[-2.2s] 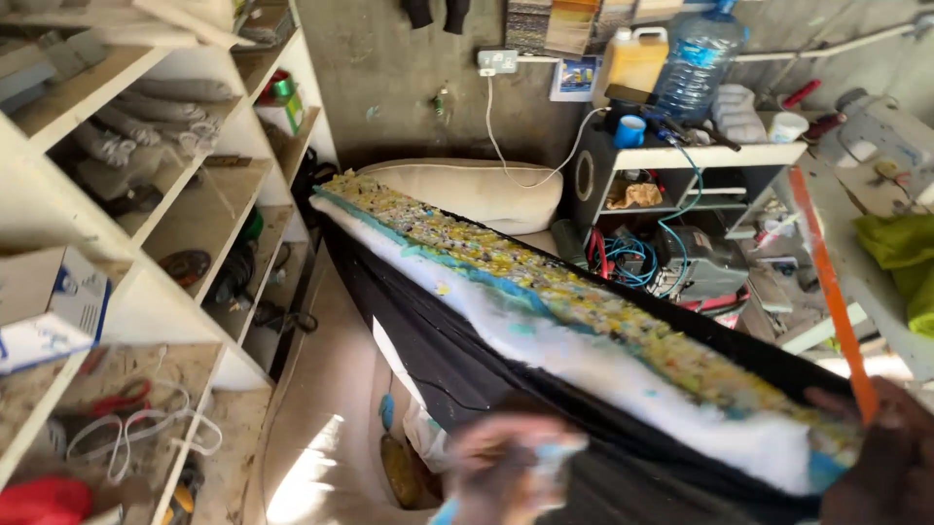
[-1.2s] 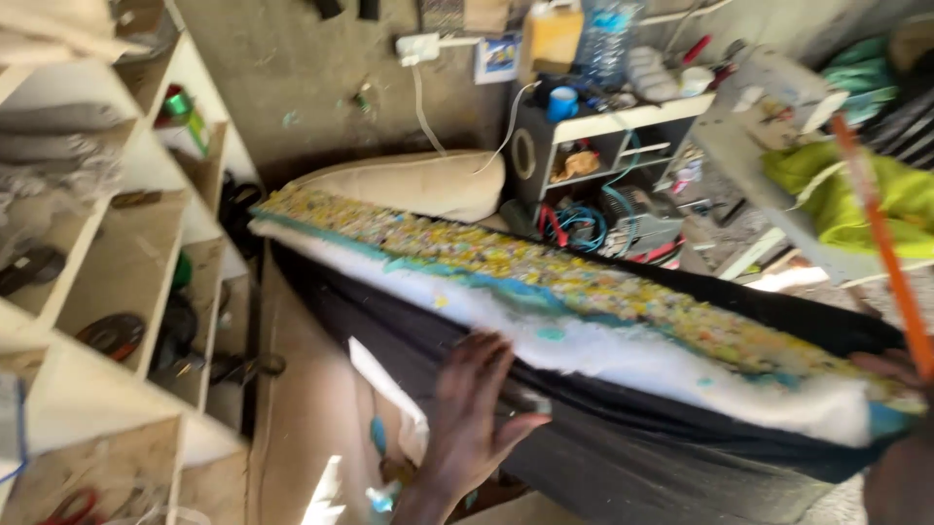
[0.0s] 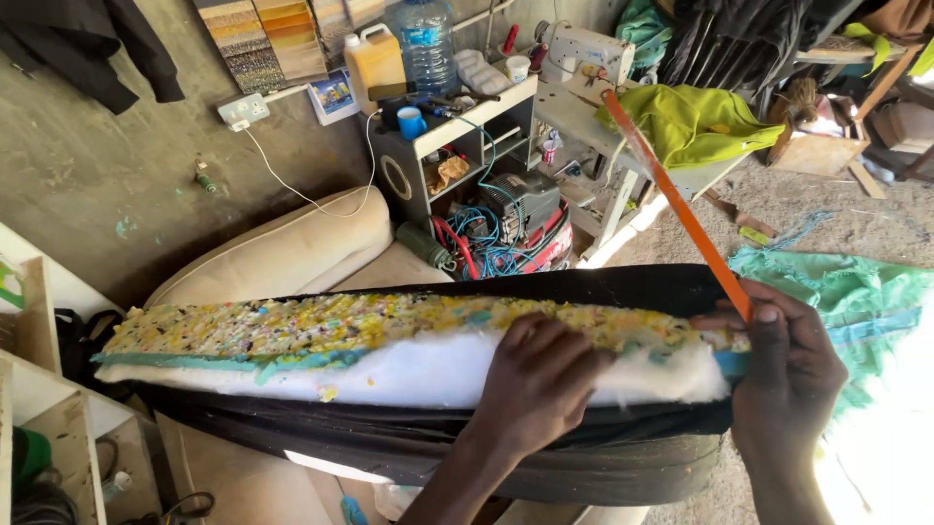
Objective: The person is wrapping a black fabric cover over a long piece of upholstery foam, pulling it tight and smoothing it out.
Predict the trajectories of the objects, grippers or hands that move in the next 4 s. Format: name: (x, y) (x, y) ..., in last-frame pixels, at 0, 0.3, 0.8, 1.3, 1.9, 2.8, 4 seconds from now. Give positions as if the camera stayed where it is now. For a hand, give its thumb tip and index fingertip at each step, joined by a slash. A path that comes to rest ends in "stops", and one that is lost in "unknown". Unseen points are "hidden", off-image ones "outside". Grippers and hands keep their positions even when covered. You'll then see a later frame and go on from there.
long multicolored foam slab with white batting: (430, 347) (435, 349) (430, 324) (432, 291) (421, 320) (413, 325) (413, 344)
black fabric cover: (430, 440) (431, 444) (462, 421) (458, 402) (437, 428) (406, 426) (394, 444)
orange hacksaw blade: (677, 207) (682, 220) (847, 304) (510, 513) hidden hidden hidden
left hand: (597, 371)/(608, 357) (641, 322)/(620, 301) (491, 308)/(478, 278) (428, 300)/(415, 272) (422, 331)/(403, 307) (536, 377)/(519, 387) (541, 396)/(520, 399)
right hand: (764, 307)/(746, 287) (772, 323)/(748, 305) (893, 435)/(858, 390) (571, 509)/(557, 494) (621, 394)/(621, 384) (625, 378)/(628, 361) (648, 382)/(646, 377)

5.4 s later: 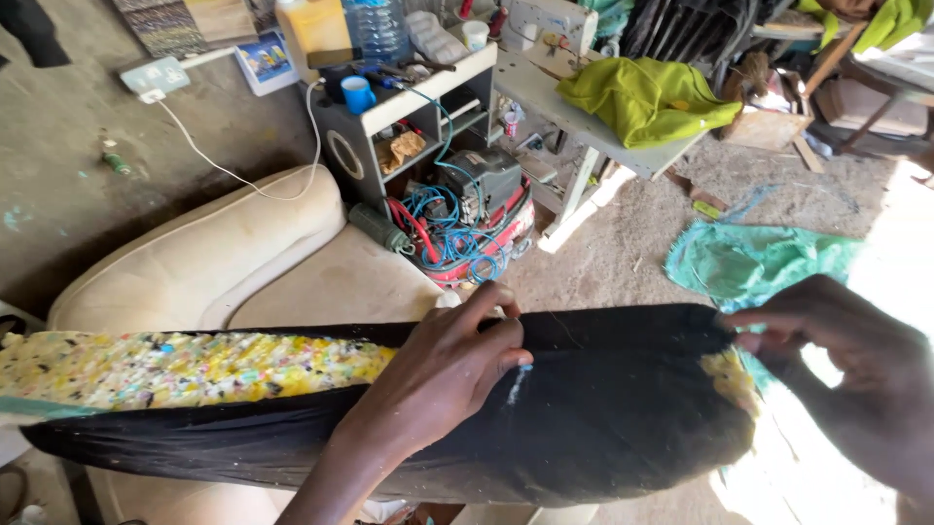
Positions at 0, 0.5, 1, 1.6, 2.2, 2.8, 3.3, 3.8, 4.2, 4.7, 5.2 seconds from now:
long multicolored foam slab with white batting: (358, 367) (362, 371) (382, 374) (388, 381) (329, 395) (332, 375) (296, 382) (287, 384) (301, 380) (303, 375) (285, 438)
black fabric cover: (430, 445) (456, 451) (483, 446) (431, 447) (443, 482) (398, 460) (345, 477) (327, 476) (326, 471) (317, 465) (272, 518)
left hand: (527, 354)/(510, 356) (534, 362)/(522, 352) (548, 365)/(521, 363) (616, 368)/(592, 360) (482, 430)/(443, 395) (255, 440)/(251, 431) (231, 432)/(235, 432) (202, 402)/(208, 401) (276, 320)/(289, 322) (240, 286)/(254, 285) (218, 400)/(236, 385)
right hand: (744, 340)/(726, 320) (654, 378)/(660, 377) (745, 379)/(731, 367) (719, 394)/(724, 344) (651, 380)/(627, 325) (598, 356)/(574, 309) (406, 369)/(416, 354) (362, 334)/(373, 337) (368, 307)/(367, 308) (339, 270)/(321, 283) (317, 361)/(314, 379)

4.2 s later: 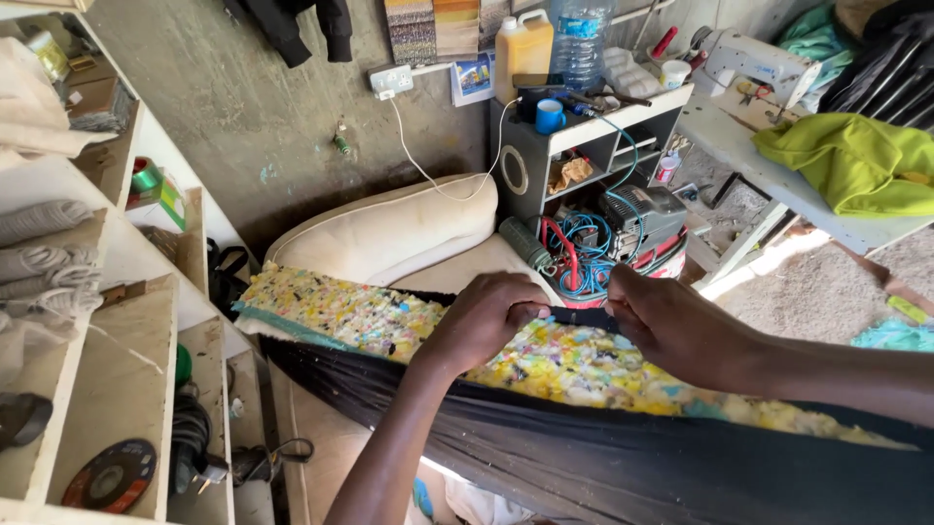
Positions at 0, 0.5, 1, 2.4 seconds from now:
long multicolored foam slab with white batting: (547, 365) (555, 360) (552, 414) (509, 443)
black fabric cover: (562, 459) (561, 450) (538, 485) (519, 486)
left hand: (544, 302)/(551, 307) (522, 264)/(536, 265) (500, 359)/(522, 350) (500, 434)/(507, 411)
right hand: (623, 312)/(621, 313) (605, 271)/(580, 279) (582, 350)/(574, 366) (606, 439)/(577, 447)

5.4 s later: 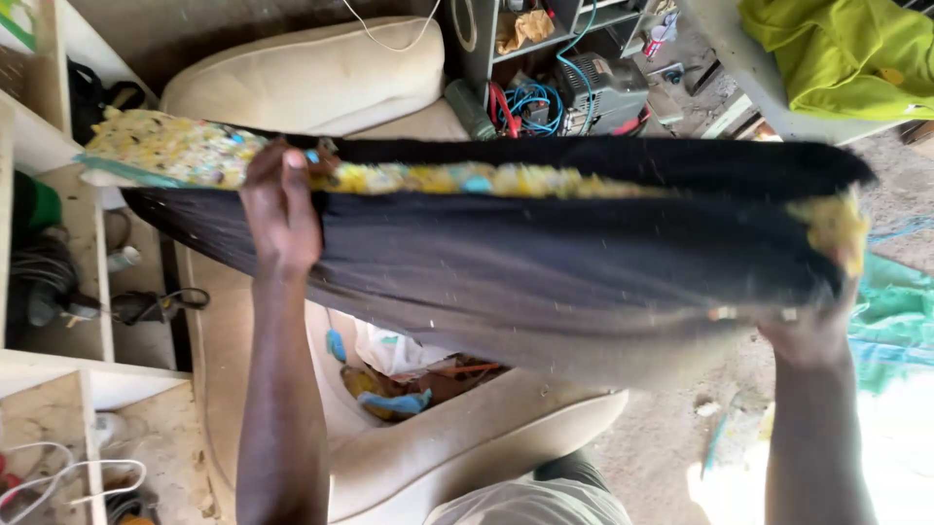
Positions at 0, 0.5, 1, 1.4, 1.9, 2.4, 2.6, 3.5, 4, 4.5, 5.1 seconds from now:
long multicolored foam slab with white batting: (467, 181) (532, 232) (570, 253) (531, 282) (418, 264) (390, 239) (377, 240) (345, 227) (355, 226) (344, 255) (379, 252)
black fabric cover: (489, 262) (581, 291) (631, 306) (506, 319) (444, 318) (395, 303) (377, 302) (331, 302) (332, 299) (321, 328) (360, 329)
left hand: (282, 155)/(332, 171) (578, 223)/(559, 226) (619, 248)/(600, 250) (609, 295)/(604, 289) (389, 289)/(358, 279) (199, 214)/(162, 218) (121, 192)/(77, 211) (93, 122)/(168, 177) (205, 154)/(223, 157) (190, 187)/(211, 187) (218, 181)/(228, 175)

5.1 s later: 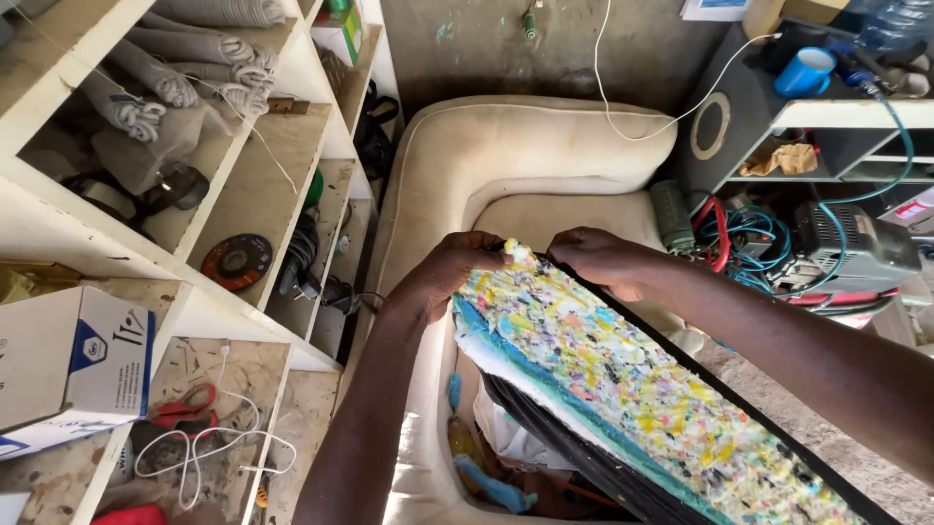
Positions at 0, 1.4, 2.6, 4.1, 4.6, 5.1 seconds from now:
long multicolored foam slab with white batting: (628, 386) (651, 398) (702, 439) (748, 439) (746, 444) (768, 436)
black fabric cover: (576, 459) (585, 441) (644, 487) (715, 497) (713, 493) (737, 495)
left hand: (513, 259)/(514, 249) (510, 251)/(506, 249) (504, 247)/(495, 234) (522, 221)/(520, 209) (526, 213)/(522, 201) (519, 196)/(512, 182)
right hand: (549, 248)/(555, 248) (556, 277)/(543, 278) (579, 302)/(573, 309) (730, 382)/(714, 376) (740, 405)/(738, 401) (779, 397)/(763, 388)

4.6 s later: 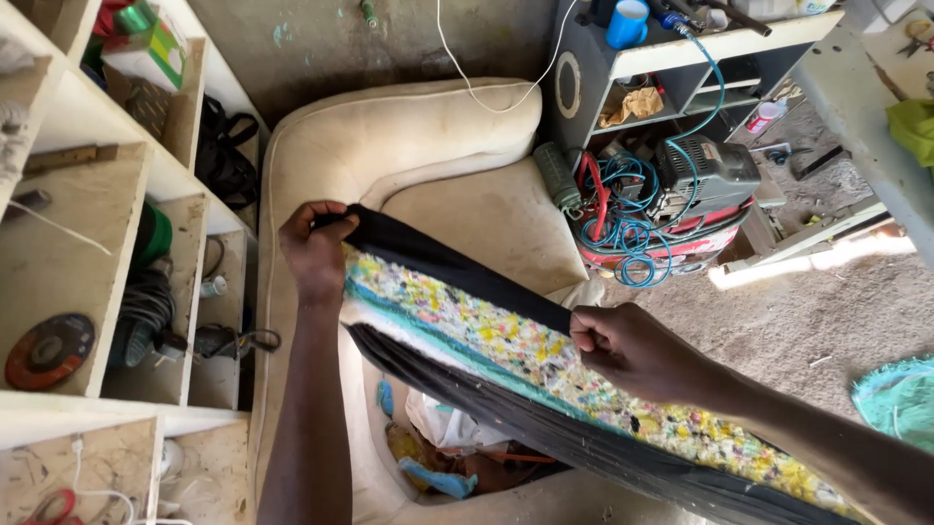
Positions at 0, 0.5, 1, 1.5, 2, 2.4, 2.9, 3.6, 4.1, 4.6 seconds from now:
long multicolored foam slab with white batting: (591, 391) (601, 380) (600, 374) (629, 374) (629, 384) (629, 395) (641, 394) (641, 400) (652, 400) (655, 392)
black fabric cover: (569, 445) (583, 443) (597, 448) (629, 437) (628, 439) (626, 448) (636, 447) (642, 453) (653, 458) (657, 453)
left hand: (355, 217)/(347, 206) (333, 204)/(318, 192) (581, 373)/(526, 338) (634, 355)/(585, 304) (600, 357)/(587, 306) (596, 360)/(578, 310) (579, 352)/(557, 305) (589, 353)/(570, 316) (594, 352)/(577, 317) (602, 336)/(579, 301)
right hand: (586, 354)/(581, 353) (612, 340)/(601, 333) (628, 311)/(623, 313) (641, 332)/(630, 345) (641, 362)/(600, 345) (704, 382)/(675, 370) (583, 327)/(577, 334) (737, 383)/(723, 396) (752, 420)/(742, 404) (764, 398)/(755, 404)

